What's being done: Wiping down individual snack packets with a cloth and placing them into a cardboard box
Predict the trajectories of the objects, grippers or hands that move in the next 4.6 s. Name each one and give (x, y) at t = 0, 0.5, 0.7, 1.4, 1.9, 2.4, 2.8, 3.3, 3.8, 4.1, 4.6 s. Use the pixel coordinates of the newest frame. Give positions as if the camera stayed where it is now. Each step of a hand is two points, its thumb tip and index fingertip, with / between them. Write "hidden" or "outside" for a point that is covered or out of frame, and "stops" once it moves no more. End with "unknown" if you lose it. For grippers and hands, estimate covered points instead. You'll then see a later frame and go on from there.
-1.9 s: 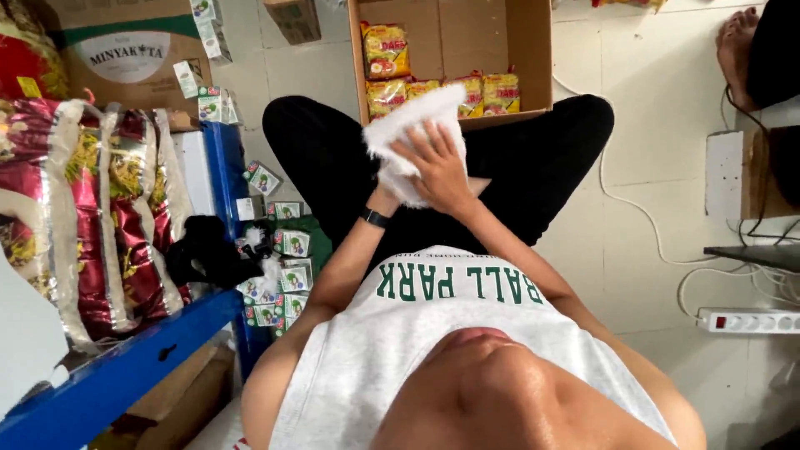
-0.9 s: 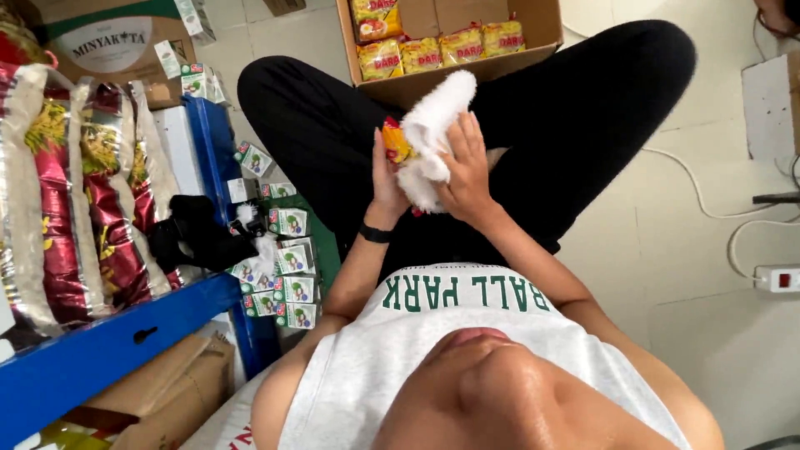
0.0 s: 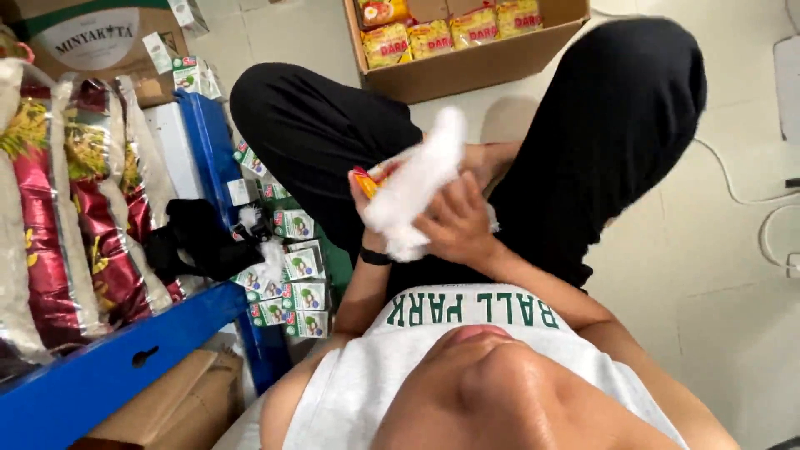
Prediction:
white cloth: (419, 185) (410, 158) (408, 121) (371, 66) outside (435, 26) (440, 40) (437, 40) (441, 50) stops
yellow and red snack packet: (374, 188) (364, 145) (357, 128) (327, 59) outside (452, 130) (431, 165) (435, 159) (434, 150) stops
left hand: (361, 152)/(401, 134) (334, 145)/(388, 112) (329, 127)/(378, 100) (295, 48)/(345, 19) outside (404, 20)/(446, 28) (415, 93)/(443, 100) (418, 95)/(440, 94) (382, 102)/(408, 101) (362, 122)/(389, 120) (364, 140)/(391, 137)
right hand: (418, 243)/(413, 217) (413, 223)/(397, 194) (406, 193)/(380, 145) (390, 130)/(375, 98) (417, 50)/(401, 26) (434, 55)/(411, 23) (436, 52)/(401, 26) (463, 106)/(416, 84) (462, 95)/(423, 70) (480, 103)/(439, 86) (472, 84)/(432, 67)

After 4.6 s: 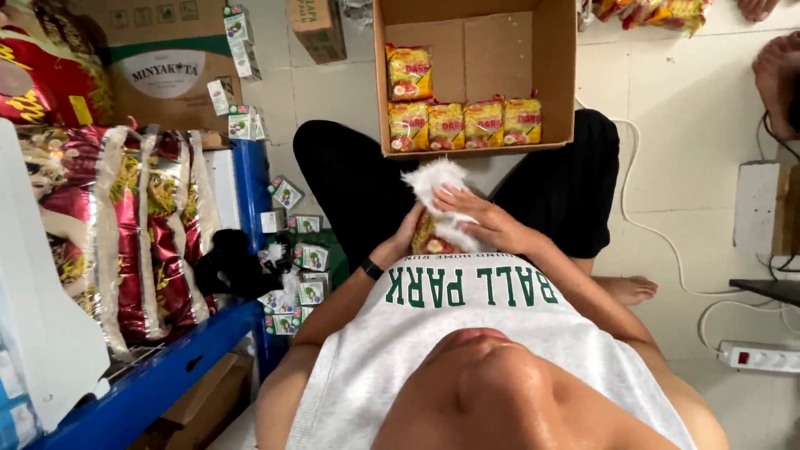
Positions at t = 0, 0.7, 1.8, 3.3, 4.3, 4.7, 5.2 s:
white cloth: (444, 200) (440, 202) (445, 204) (448, 209) (459, 209) (459, 217) (476, 192)
left hand: (377, 218)/(399, 215) (377, 213)/(400, 211) (378, 212)/(403, 211) (424, 196)/(451, 199) (435, 196)/(455, 200) (435, 195)/(457, 196) (439, 190)/(460, 197)
right hand: (456, 229)/(432, 208) (450, 234)/(427, 211) (452, 221)/(427, 208) (454, 234)/(432, 233) (453, 246)/(426, 229) (445, 226)/(420, 214) (475, 163)/(470, 180)

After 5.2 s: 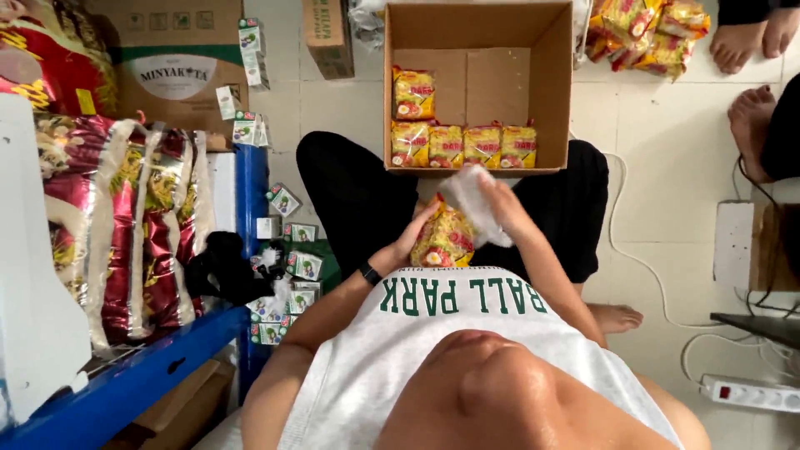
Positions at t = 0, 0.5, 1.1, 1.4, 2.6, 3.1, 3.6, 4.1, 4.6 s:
white cloth: (475, 204) (446, 222) (437, 213) (448, 216) (439, 218) (428, 211) (414, 197) (442, 220) (444, 228)
yellow and red snack packet: (441, 236) (428, 248) (424, 250) (421, 251) (420, 254) (404, 247) (385, 236) (418, 246) (419, 245)
left hand: (439, 200)/(457, 209) (437, 229)/(457, 234) (423, 218)/(441, 217) (418, 217)/(437, 218) (422, 214)/(437, 211) (393, 205)/(410, 204) (384, 185)/(404, 186) (429, 201)/(437, 196) (438, 208)/(449, 207)
right hand: (475, 175)/(470, 192) (467, 222)/(440, 220) (429, 255)/(415, 250) (451, 244)/(427, 242) (434, 243)/(411, 224) (419, 236)/(396, 215) (400, 231)/(372, 212) (437, 227)/(411, 207) (436, 239)/(411, 218)

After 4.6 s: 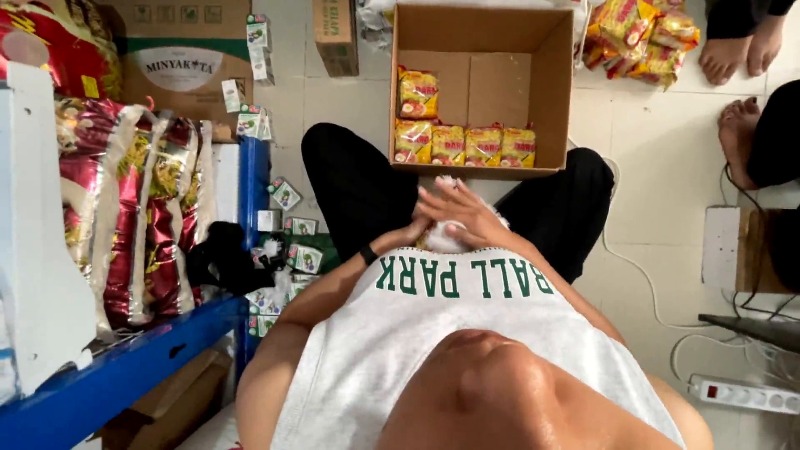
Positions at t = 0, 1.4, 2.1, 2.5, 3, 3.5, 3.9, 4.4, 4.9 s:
white cloth: (454, 219) (486, 150) (446, 154) (489, 161) (482, 216) (455, 166) (461, 180) (472, 163) (472, 177)
yellow and red snack packet: (425, 239) (455, 183) (422, 165) (433, 165) (447, 179) (444, 190) (442, 198) (463, 213) (449, 213)
left hand: (445, 203)/(454, 203) (445, 132)/(472, 148) (409, 129)/(429, 117) (411, 131)/(434, 126) (427, 135)/(455, 146) (433, 155)/(454, 168) (433, 151)/(456, 167) (460, 159)/(474, 172) (448, 160)/(459, 171)
right hand: (447, 229)/(422, 209) (505, 186)/(485, 165) (481, 165)/(469, 157) (524, 152)/(527, 141) (498, 183)/(514, 176) (422, 208)/(439, 172) (458, 184)/(455, 169) (465, 150)/(474, 164) (459, 175)/(472, 180)

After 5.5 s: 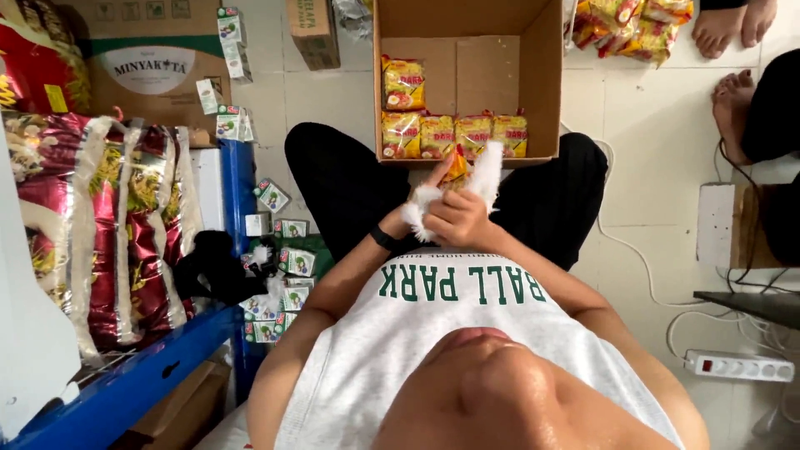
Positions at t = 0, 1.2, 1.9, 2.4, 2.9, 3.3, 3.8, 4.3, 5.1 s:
white cloth: (456, 195) (468, 170) (448, 159) (452, 175) (450, 174) (448, 173) (456, 163) (462, 173) (465, 172)
yellow and red snack packet: (454, 175) (439, 204) (423, 202) (423, 210) (418, 214) (417, 213) (426, 205) (435, 209) (436, 206)
left hand: (443, 154)/(466, 182) (436, 152)/(454, 155) (415, 166)/(419, 152) (434, 167)/(437, 143) (431, 172)/(434, 146) (432, 166)/(434, 145) (437, 169)/(442, 146) (434, 158)/(439, 148) (435, 154)/(460, 172)
right hand: (424, 222)/(436, 221) (452, 163)/(468, 175) (441, 147)/(453, 166) (448, 155)/(451, 175) (453, 163)/(451, 182) (447, 162)/(450, 181) (457, 148)/(464, 172) (440, 179)/(457, 185) (436, 189)/(451, 195)

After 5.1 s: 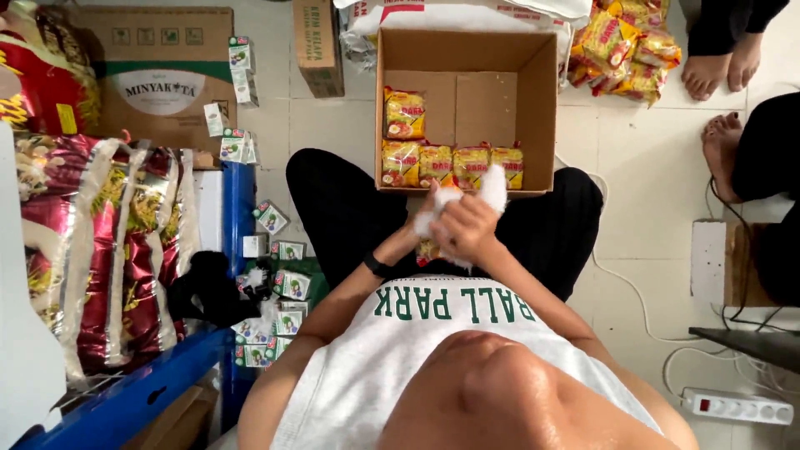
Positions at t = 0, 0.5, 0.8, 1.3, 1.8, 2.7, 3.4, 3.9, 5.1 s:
white cloth: (460, 209) (453, 206) (450, 200) (450, 184) (455, 167) (464, 210) (469, 206) (466, 199) (455, 212)
yellow and red snack packet: (432, 238) (428, 235) (428, 234) (431, 222) (432, 209) (434, 238) (438, 236) (434, 232) (425, 233)
left hand: (432, 187)/(456, 205) (443, 198)/(457, 204) (446, 200)/(454, 198) (437, 174)/(451, 181) (431, 166)/(445, 168) (442, 186)/(446, 188) (444, 193)/(445, 197) (438, 194)/(439, 200) (422, 191)/(443, 187)
right hand: (432, 225)/(446, 230) (426, 217)/(442, 225) (427, 209)/(441, 220) (433, 193)/(446, 205) (433, 172)/(446, 181) (442, 214)/(449, 214) (456, 205)/(464, 208) (455, 199)/(462, 203) (451, 198)/(456, 211)

